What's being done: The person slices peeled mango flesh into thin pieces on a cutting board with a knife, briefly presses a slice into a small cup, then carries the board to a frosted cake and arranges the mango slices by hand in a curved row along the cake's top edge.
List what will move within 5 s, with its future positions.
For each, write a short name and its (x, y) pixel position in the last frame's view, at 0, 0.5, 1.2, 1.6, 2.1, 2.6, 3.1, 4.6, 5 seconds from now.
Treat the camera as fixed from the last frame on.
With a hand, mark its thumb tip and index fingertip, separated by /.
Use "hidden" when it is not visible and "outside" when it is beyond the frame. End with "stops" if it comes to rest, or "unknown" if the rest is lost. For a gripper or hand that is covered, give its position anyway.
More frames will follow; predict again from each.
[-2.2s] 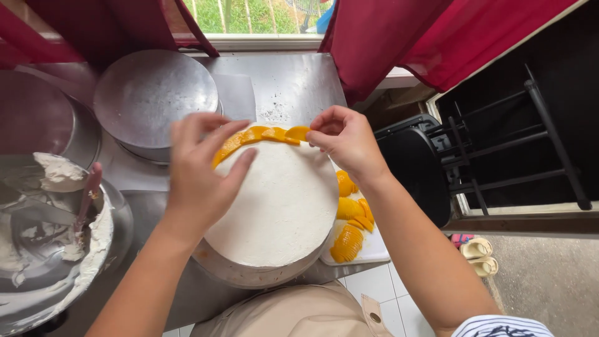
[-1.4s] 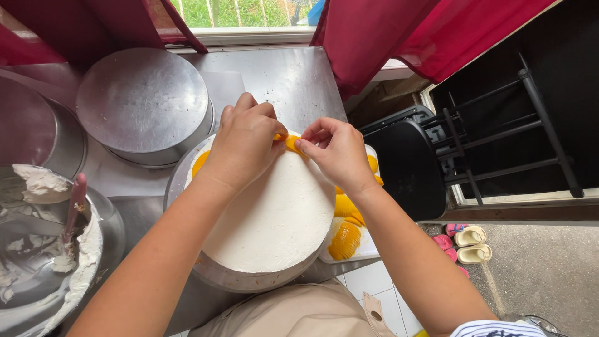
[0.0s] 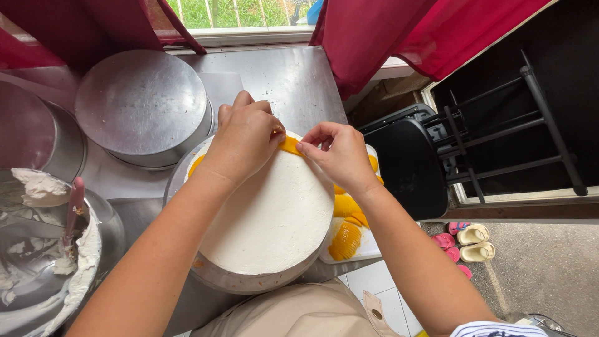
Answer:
thin mango slice: (291, 146) (278, 142) stops
thin mango slice: hidden hidden (372, 185) (368, 183) (368, 188) (367, 157) (296, 147) stops
left hand: (279, 138)/(279, 137) (281, 126)/(281, 121) (111, 208)/(149, 175) (108, 224)/(138, 192) (120, 243)/(143, 215) (126, 250)/(143, 220) (132, 249)/(145, 224) stops
right hand: (299, 145)/(304, 144) (332, 136)/(335, 135) (371, 203)/(377, 195) (370, 191)/(373, 184) (369, 192)/(372, 188) (369, 163)/(370, 158) (299, 147)/(295, 139) (290, 150)/(292, 136) (292, 151)/(297, 147)

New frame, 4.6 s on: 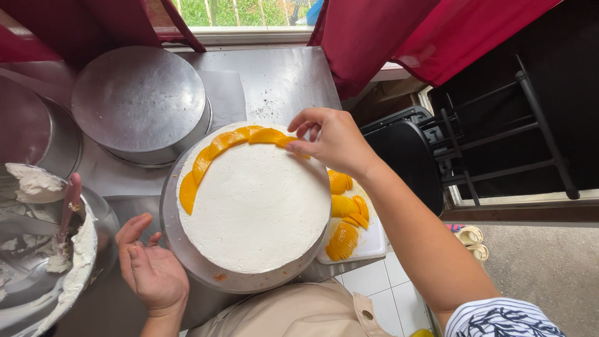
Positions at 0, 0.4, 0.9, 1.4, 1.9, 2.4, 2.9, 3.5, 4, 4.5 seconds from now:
thin mango slice: (293, 146) (294, 147) (293, 144) (285, 143) (288, 143) (292, 149) (300, 142) (324, 142) stops
left hand: (132, 247)/(145, 223) (132, 247)/(145, 223) (134, 247)/(145, 223) (134, 248)/(144, 222) (127, 245)/(137, 218) (258, 150)/(259, 125) (271, 141)/(272, 132) (169, 116)/(186, 113) (97, 177)/(151, 151) (90, 199)/(139, 170)
right hand: (289, 148)/(292, 134) (291, 149)/(296, 145) (295, 146)/(295, 141) (285, 143)/(288, 138) (289, 141)/(289, 134) (291, 145)/(292, 140) (300, 149)/(302, 145) (349, 141)/(351, 138) (371, 194)/(375, 182) (364, 194)/(369, 188)

